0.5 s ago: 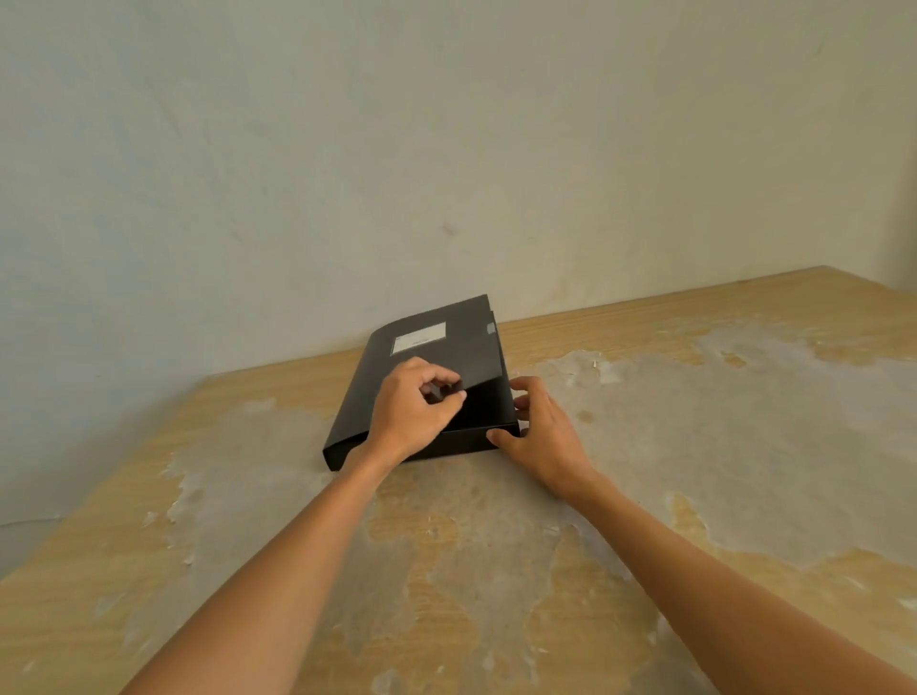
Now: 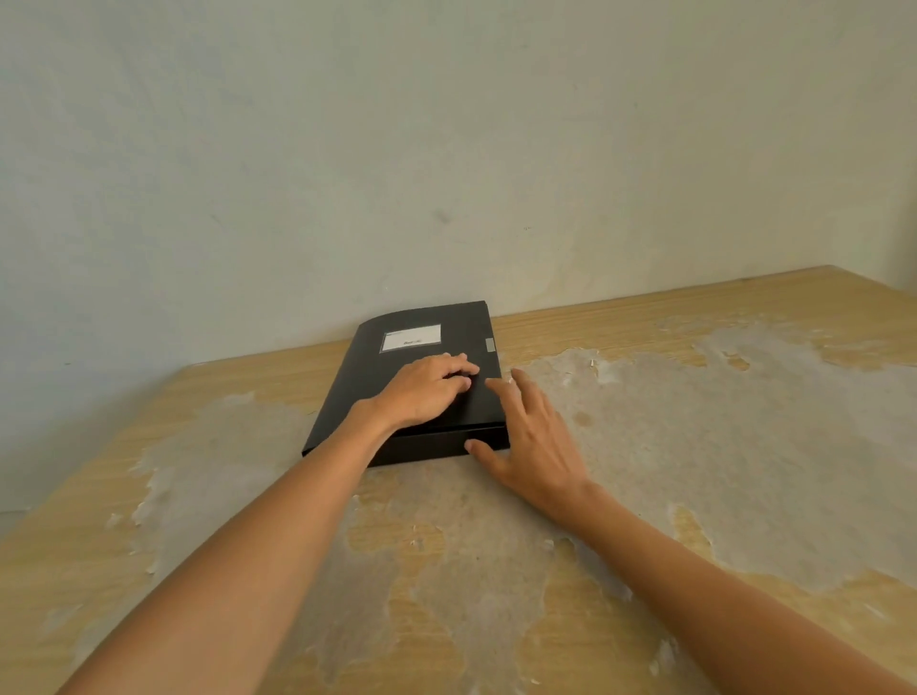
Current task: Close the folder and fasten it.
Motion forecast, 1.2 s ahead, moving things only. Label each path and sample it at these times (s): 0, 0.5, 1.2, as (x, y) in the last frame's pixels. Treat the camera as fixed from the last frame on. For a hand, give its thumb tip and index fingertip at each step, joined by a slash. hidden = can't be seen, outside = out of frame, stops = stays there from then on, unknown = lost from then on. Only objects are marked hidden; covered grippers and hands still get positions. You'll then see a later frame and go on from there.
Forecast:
left hand: (468, 376)/(480, 367) (492, 361)/(492, 342) (493, 351)/(484, 327)
right hand: (468, 437)/(488, 375) (471, 444)/(476, 392) (472, 451)/(477, 388)

